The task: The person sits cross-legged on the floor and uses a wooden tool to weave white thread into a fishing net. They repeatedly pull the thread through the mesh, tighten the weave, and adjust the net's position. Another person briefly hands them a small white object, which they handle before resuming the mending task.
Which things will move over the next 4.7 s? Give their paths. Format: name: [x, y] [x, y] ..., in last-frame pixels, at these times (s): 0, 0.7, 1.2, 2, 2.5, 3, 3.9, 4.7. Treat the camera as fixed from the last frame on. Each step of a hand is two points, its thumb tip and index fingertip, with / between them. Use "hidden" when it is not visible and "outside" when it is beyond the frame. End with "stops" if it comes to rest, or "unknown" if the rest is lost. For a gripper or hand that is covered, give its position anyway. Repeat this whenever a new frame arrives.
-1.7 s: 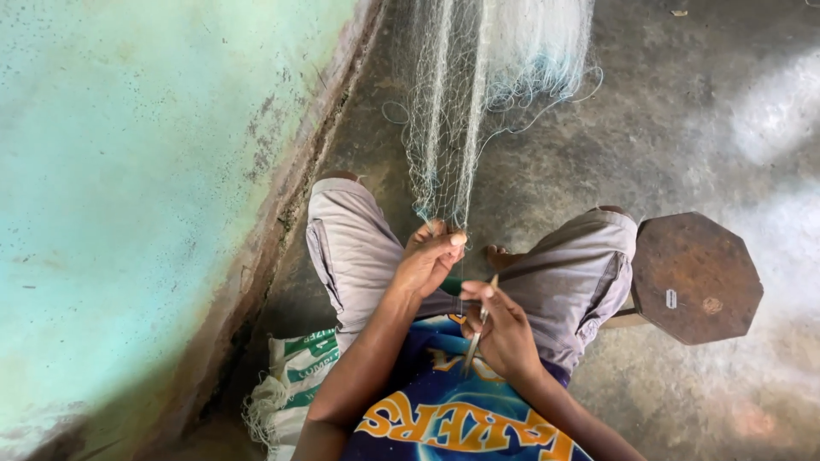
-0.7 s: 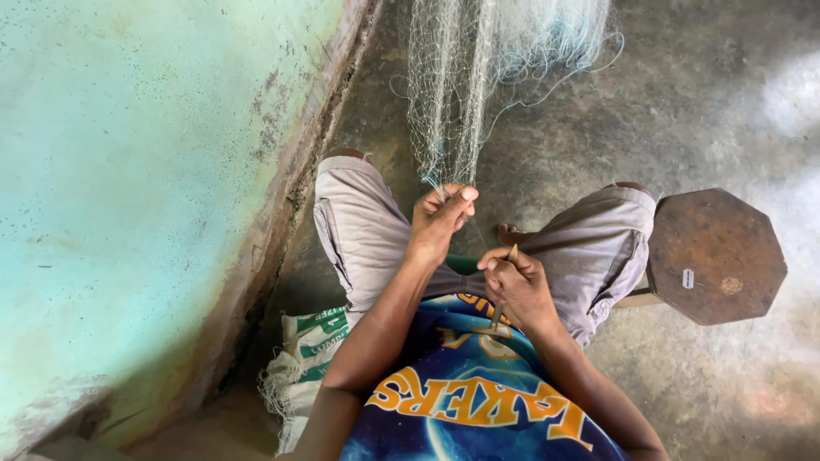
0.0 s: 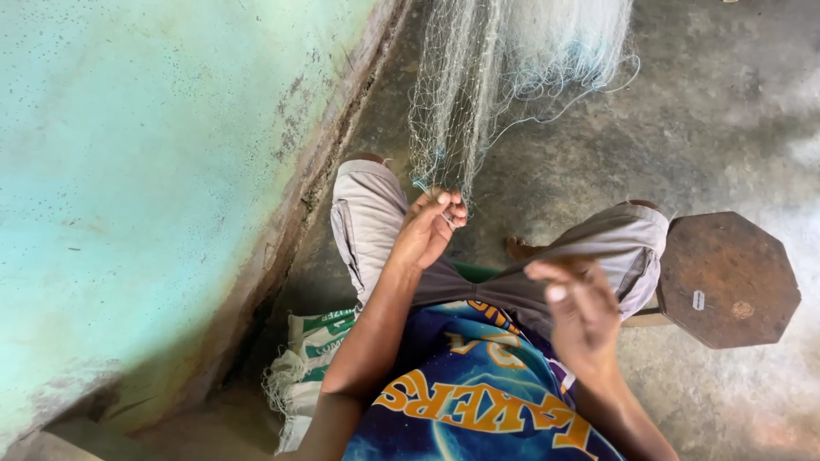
wooden netting needle: hidden hidden [500, 195] [471, 252] [476, 228] [480, 206] [473, 226] [530, 182]
left hand: [446, 195]/[450, 200] [441, 206]/[441, 207] [434, 209]/[434, 211] [440, 206]/[440, 206] [431, 205]/[434, 206] [431, 201]/[432, 205] [442, 202]/[441, 203] [438, 206]/[435, 204]
right hand: [552, 290]/[538, 288] [487, 257]/[474, 244] [470, 199]/[468, 197] [465, 276]/[458, 270] [490, 242]/[470, 225] [474, 202]/[472, 202] [472, 240]/[468, 232] [552, 157]/[540, 153]

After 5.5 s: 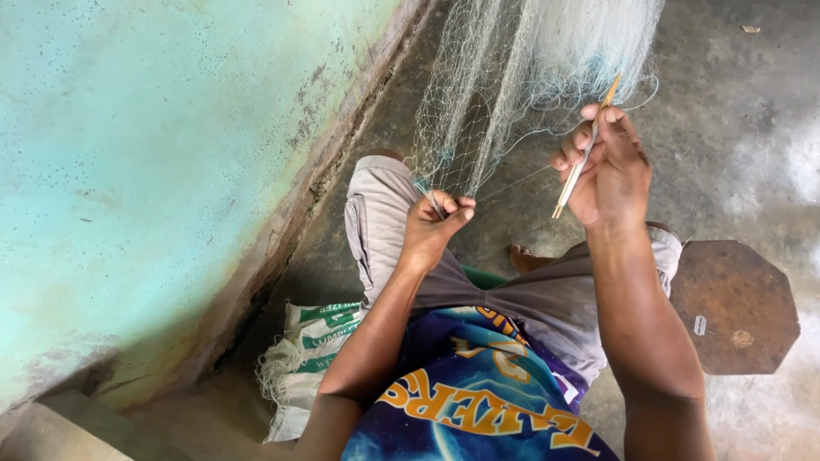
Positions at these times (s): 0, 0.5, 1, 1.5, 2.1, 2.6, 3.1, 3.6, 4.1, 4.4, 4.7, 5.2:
white fishing net: [502, 87] [513, 80] [621, 46] [673, 81] [663, 84] [661, 73] [632, 69] [635, 72] [598, 81] [587, 88] [585, 90] [584, 95]
wooden netting needle: [586, 147] [630, 155] [618, 198] [515, 246] [515, 246] [515, 246] [515, 246] hidden hidden hidden hidden hidden
small razor blade: [700, 325] [700, 325] [700, 325] [700, 325] [713, 323] [675, 300] [620, 267] [573, 211] [554, 213] stops
left hand: [471, 213]/[453, 212] [472, 202]/[454, 204] [483, 191]/[462, 194] [516, 212]/[498, 210] [500, 210]/[483, 211] [557, 214]/[534, 214] [577, 216]/[569, 222] [556, 231]/[546, 234] [538, 229]/[524, 230] stops
right hand: [608, 114]/[587, 111] [654, 131]/[646, 127] [649, 189]/[658, 190] [651, 286]/[647, 280] [673, 321]/[721, 323] [669, 324]/[673, 324] [621, 273]/[638, 257] [570, 220]/[574, 210] [552, 224]/[558, 211] [552, 223]/[555, 213] [553, 222]/[554, 215] [551, 220]/[546, 216]

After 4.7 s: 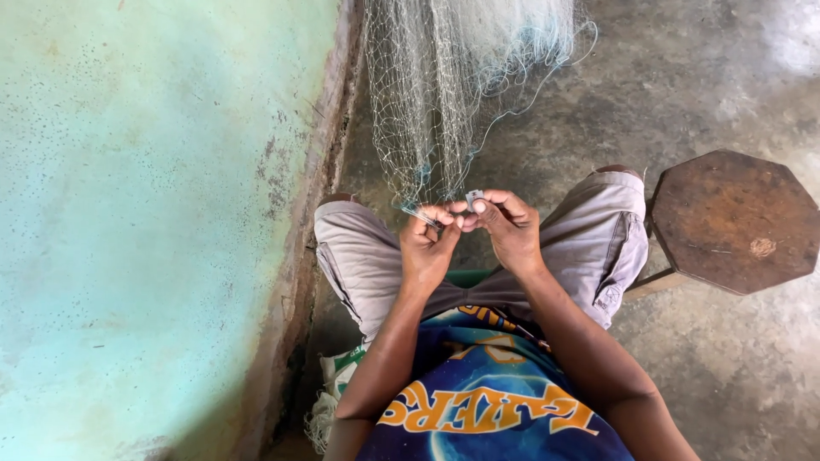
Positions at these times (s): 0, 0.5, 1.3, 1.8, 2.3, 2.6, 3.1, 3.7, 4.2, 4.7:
white fishing net: [442, 83] [441, 88] [457, 50] [460, 52] [451, 51] [438, 60] [398, 67] [433, 46] [435, 58] outside
wooden netting needle: hidden hidden [647, 207] [771, 216] [800, 227] [777, 246] stops
small razor blade: [474, 200] [471, 200] [702, 182] [738, 231] [708, 254] stops
small white candy wrapper: hidden hidden hidden [816, 110] [816, 110] [749, 195] [717, 220] [442, 234] [454, 234] [465, 226]
left hand: [460, 217]/[449, 222] [458, 219]/[447, 223] [368, 237]/[365, 225] [371, 231]/[369, 214] [360, 232]/[359, 215] [351, 238]/[351, 223] [340, 242]/[329, 231] [429, 247]/[427, 246] [442, 249]/[435, 253] [453, 252]/[446, 255]
right hand: [476, 205]/[476, 197] [476, 203]/[471, 201] [711, 192]/[711, 175] [745, 240]/[745, 225] [790, 230]/[781, 231] [801, 209]/[732, 180] [732, 215]/[728, 207] [448, 231]/[446, 224] [458, 218]/[459, 219] [460, 235]/[457, 237]

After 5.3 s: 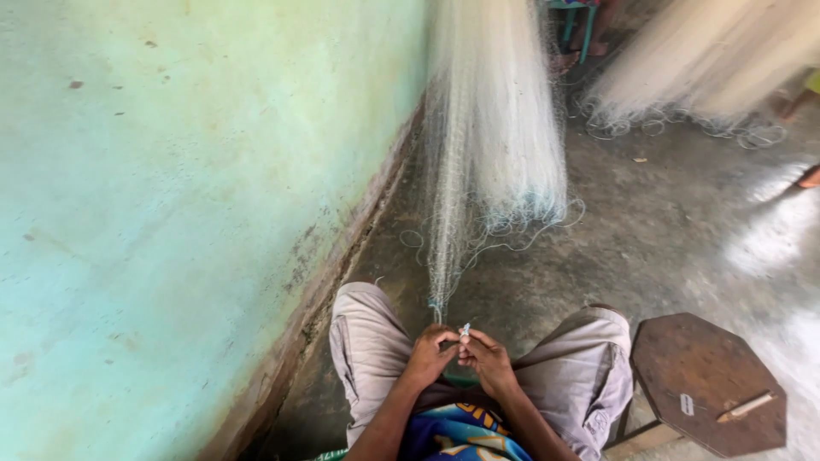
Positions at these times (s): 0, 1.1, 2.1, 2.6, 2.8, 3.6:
white fishing net: [480, 147] [470, 195] [471, 194] [471, 198] stops
left hand: [463, 345]/[462, 341] [456, 325]/[458, 311] [461, 320]/[462, 322] [467, 326]/[464, 324] [469, 328]/[464, 325] [461, 329]/[458, 327]
right hand: [463, 338]/[459, 331] [467, 330]/[476, 316] [466, 327]/[472, 315] stops

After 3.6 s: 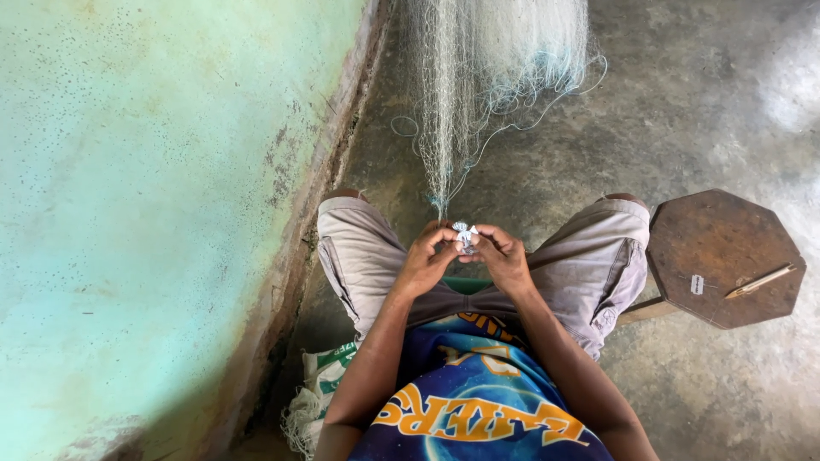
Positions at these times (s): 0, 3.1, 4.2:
small white candy wrapper: [464, 237] [411, 235] [434, 238]
left hand: [460, 245]/[457, 243] [411, 230]/[409, 224] [437, 241]/[428, 233]
right hand: [469, 236]/[470, 230] [587, 428]/[558, 404] [468, 225]/[458, 231]

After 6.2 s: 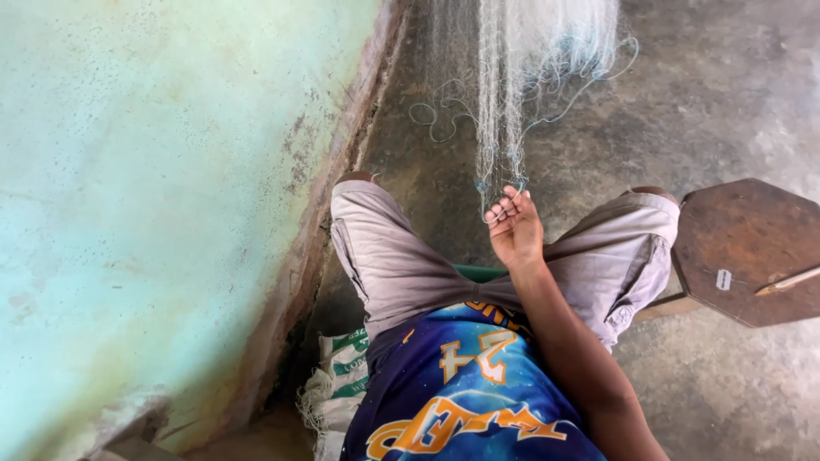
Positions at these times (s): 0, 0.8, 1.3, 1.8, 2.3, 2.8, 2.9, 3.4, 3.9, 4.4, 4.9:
white fishing net: [506, 77] [512, 76] [491, 120] [499, 127] [535, 115] [516, 107] [517, 108] [508, 110] [515, 117] [516, 122] [506, 119]
left hand: [61, 392]/[50, 397] [436, 182]/[457, 167] [432, 232]/[449, 219] [275, 278]/[298, 258] [293, 252]/[307, 241] [305, 256]/[319, 244] [312, 254]/[327, 243] [353, 259]/[356, 257] [343, 239]/[346, 242] [348, 240]/[348, 243] [259, 264]/[268, 267]
right hand: [523, 192]/[506, 189] [547, 213]/[534, 206] [556, 230]/[542, 231] [650, 135]/[641, 146] [765, 222]/[764, 232] [744, 219]/[740, 224] [749, 216]/[732, 220] [682, 230]/[678, 231] [731, 228]/[731, 233] [729, 224]/[727, 230] [714, 188]/[727, 196]

